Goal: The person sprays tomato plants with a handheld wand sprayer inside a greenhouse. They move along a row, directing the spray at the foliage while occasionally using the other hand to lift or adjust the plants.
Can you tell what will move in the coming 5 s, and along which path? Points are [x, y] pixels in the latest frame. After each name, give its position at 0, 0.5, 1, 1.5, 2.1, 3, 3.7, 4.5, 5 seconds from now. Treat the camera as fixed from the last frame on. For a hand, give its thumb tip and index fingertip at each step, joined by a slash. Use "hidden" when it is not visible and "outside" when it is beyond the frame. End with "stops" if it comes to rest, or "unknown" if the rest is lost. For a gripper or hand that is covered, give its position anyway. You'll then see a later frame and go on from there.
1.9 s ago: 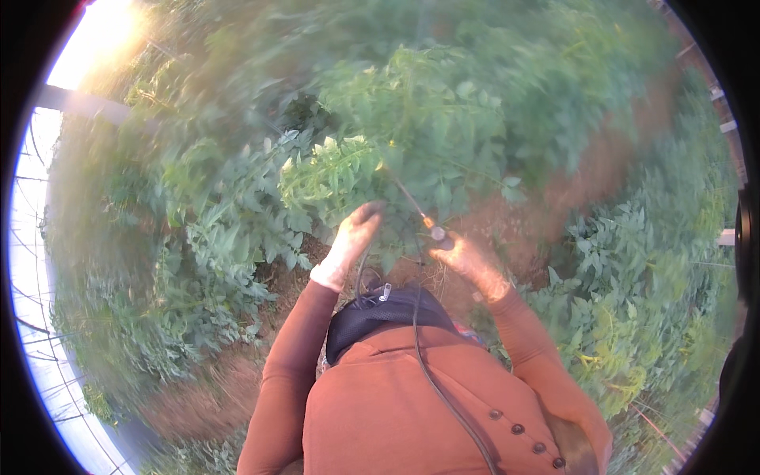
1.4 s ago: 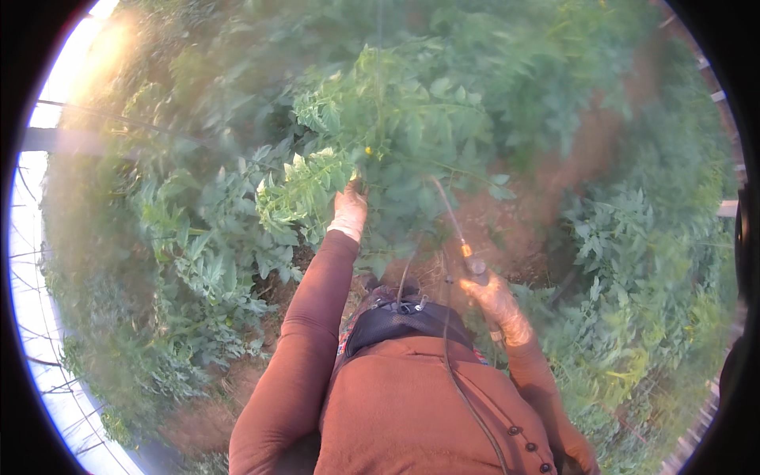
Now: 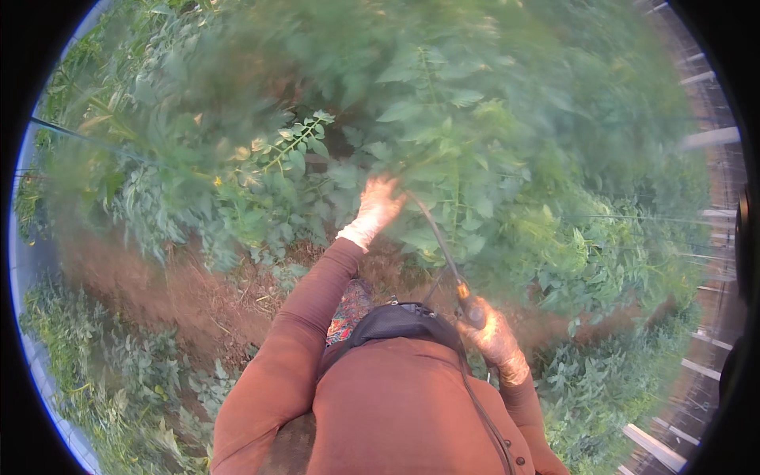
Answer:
spray wand with orange collar: [463, 291] [429, 263] [418, 263] [389, 260] [320, 265] [368, 256] [380, 282] [379, 287] [373, 285]
left hand: [403, 198]/[400, 177] [317, 216]/[311, 200] [273, 213]/[247, 208] [278, 211]/[267, 180] [280, 221]/[290, 188] [233, 254]/[229, 245] [267, 170]/[278, 173] [265, 187]/[270, 192] [262, 192]/[267, 195]
right hand: [457, 324]/[470, 299] [423, 299]/[430, 279] [420, 301]/[420, 278] [383, 304]/[386, 281] [324, 306]/[333, 274] [363, 293]/[369, 281] [366, 315]/[372, 309] [362, 317]/[368, 315] [354, 317]/[360, 314]

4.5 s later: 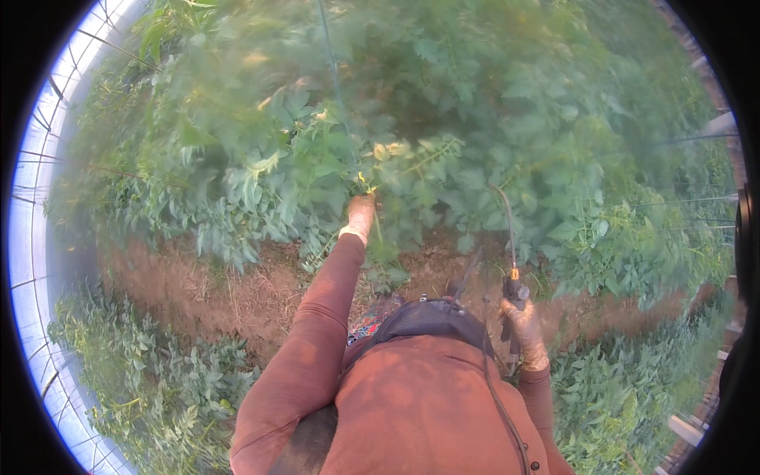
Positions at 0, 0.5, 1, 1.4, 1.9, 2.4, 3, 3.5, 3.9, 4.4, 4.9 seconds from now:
spray wand with orange collar: [514, 274] [509, 273] [498, 279] [483, 281] [365, 274] [354, 266] [344, 310] [321, 321] [312, 319] [255, 262] [229, 153]
leafy tomato shoot: hidden hidden [354, 248] [304, 319] hidden hidden hidden hidden hidden hidden hidden
left hand: [375, 192]/[376, 197] [371, 197]/[374, 201] [356, 195]/[359, 203] [291, 273]/[282, 272] [242, 218]/[243, 205] [240, 207]/[244, 197] [296, 130]/[297, 125] [299, 131]/[307, 125] [270, 173]/[271, 170] [229, 160]/[225, 139] [240, 165]/[240, 146]
right hand: [502, 302]/[502, 301] [496, 303]/[496, 301] [490, 307]/[491, 305] [480, 312]/[482, 299] [355, 311]/[366, 288] [336, 305]/[352, 297] [318, 336]/[329, 332] [294, 339]/[306, 336] [285, 340]/[298, 337] [232, 297]/[258, 281] [210, 207]/[243, 188]

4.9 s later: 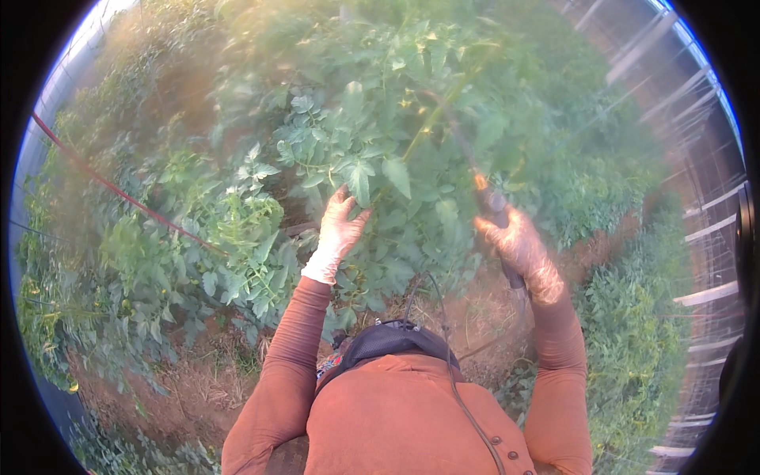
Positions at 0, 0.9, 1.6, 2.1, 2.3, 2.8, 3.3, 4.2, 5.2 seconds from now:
spray wand with orange collar: [481, 182] [500, 236] [458, 270] [394, 304] [314, 318] [274, 301] [299, 323] [316, 319] [313, 321]
left hand: [369, 213]/[358, 196] [344, 276]/[347, 264] [276, 301]/[267, 291] [260, 285]/[238, 268] [270, 301]/[254, 274] [219, 324]/[221, 313] [228, 264]/[230, 253] [252, 236]/[251, 232] [249, 235]/[262, 237]
right hand: [478, 225]/[482, 209] [488, 275]/[495, 258] [456, 304]/[457, 295] [397, 341]/[395, 318] [325, 349]/[325, 325] [274, 331]/[291, 318] [299, 355]/[314, 338] [313, 352]/[327, 334] [310, 356]/[325, 336]

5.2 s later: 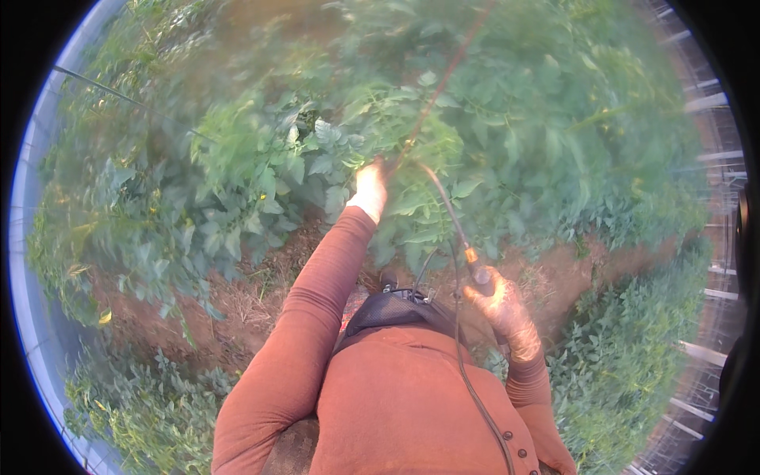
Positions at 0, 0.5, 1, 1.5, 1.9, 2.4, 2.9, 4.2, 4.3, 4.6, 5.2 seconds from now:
spray wand with orange collar: [471, 255] [479, 241] [419, 261] [323, 237] [316, 228] [316, 230] [247, 229] [300, 216] [304, 216] [336, 223] [297, 238]
small pale green tomato sprig: [356, 166] [339, 169] [293, 293] hidden hidden hidden hidden hidden hidden hidden hidden
left hand: [375, 154]/[385, 159] [361, 168]/[370, 167] [299, 300]/[283, 298] [266, 325]/[261, 321] [244, 327]/[241, 324] [241, 321]/[239, 317] [239, 329]/[235, 326] [212, 274]/[209, 264] [212, 269]/[210, 260] [216, 218]/[215, 207] [236, 150]/[241, 143]
right hand: [467, 290]/[475, 272] [470, 279]/[478, 257] [427, 294]/[425, 269] [329, 270]/[337, 249] [318, 257]/[330, 251] [322, 261]/[335, 248] [256, 260]/[261, 238] [306, 249]/[315, 228] [310, 250]/[319, 229] [341, 257]/[349, 236] [285, 272]/[313, 245]

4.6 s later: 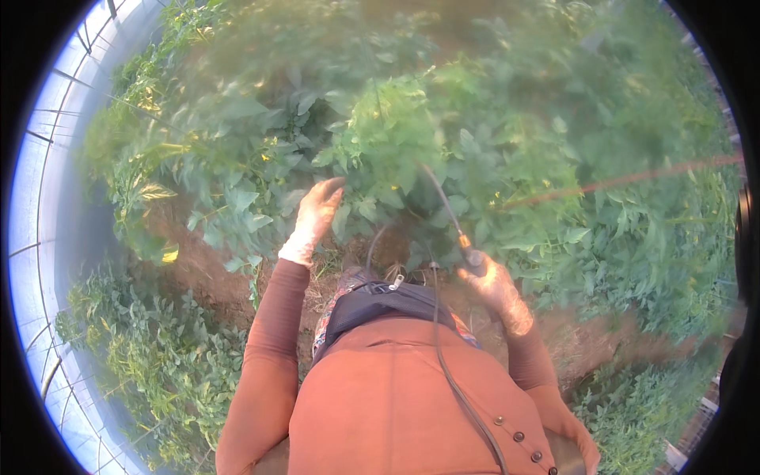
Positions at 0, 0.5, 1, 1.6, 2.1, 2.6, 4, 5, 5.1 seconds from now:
spray wand with orange collar: [464, 241] [433, 245] [423, 240] [411, 255] [411, 254] [425, 239] [504, 246] [494, 192] [489, 182]
leafy tomato shoot: hidden hidden hidden hidden [370, 140] [378, 156] [332, 201] hidden hidden
left hand: [338, 192]/[339, 180] [375, 130]/[379, 124] [408, 134]/[417, 127] [393, 133]/[403, 135] [401, 139]/[407, 147] [411, 152]/[414, 160] [308, 207]/[314, 196] [447, 137]/[456, 117] [444, 145]/[453, 125]
right hand: [463, 274]/[469, 255] [414, 275]/[444, 256] [391, 267]/[426, 252] [382, 278]/[419, 265] [381, 278]/[417, 265] [396, 268]/[424, 265] [487, 273]/[486, 260] [481, 215]/[485, 210] [477, 202]/[481, 199]

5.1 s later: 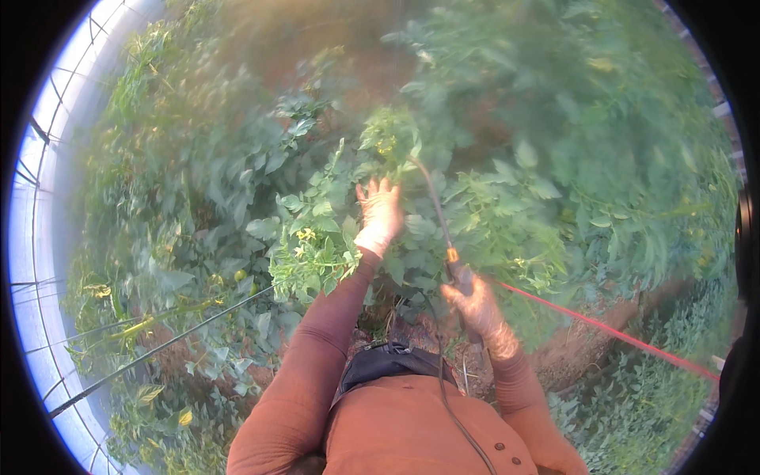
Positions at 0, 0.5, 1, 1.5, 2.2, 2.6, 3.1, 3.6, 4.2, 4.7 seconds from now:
spray wand with orange collar: [452, 255] [432, 215] [433, 218] [400, 204] [416, 218] [436, 214] [452, 220] [428, 174] [503, 239] [522, 362]
left hand: [395, 209]/[397, 180] [399, 219]/[402, 202] [400, 231]/[399, 212] [410, 240]/[407, 210] [407, 234]/[408, 211] [409, 231]/[409, 210] [408, 250]/[411, 226] [300, 351]/[299, 341] [264, 341]/[258, 329] [224, 314]/[218, 302]
right hand: [443, 290]/[448, 275] [423, 241]/[428, 244] [425, 247]/[427, 247] [400, 232]/[405, 223] [411, 247]/[417, 239] [427, 245]/[431, 245] [439, 246]/[440, 249] [416, 183]/[414, 188] [479, 261]/[478, 252] [457, 378]/[471, 339]

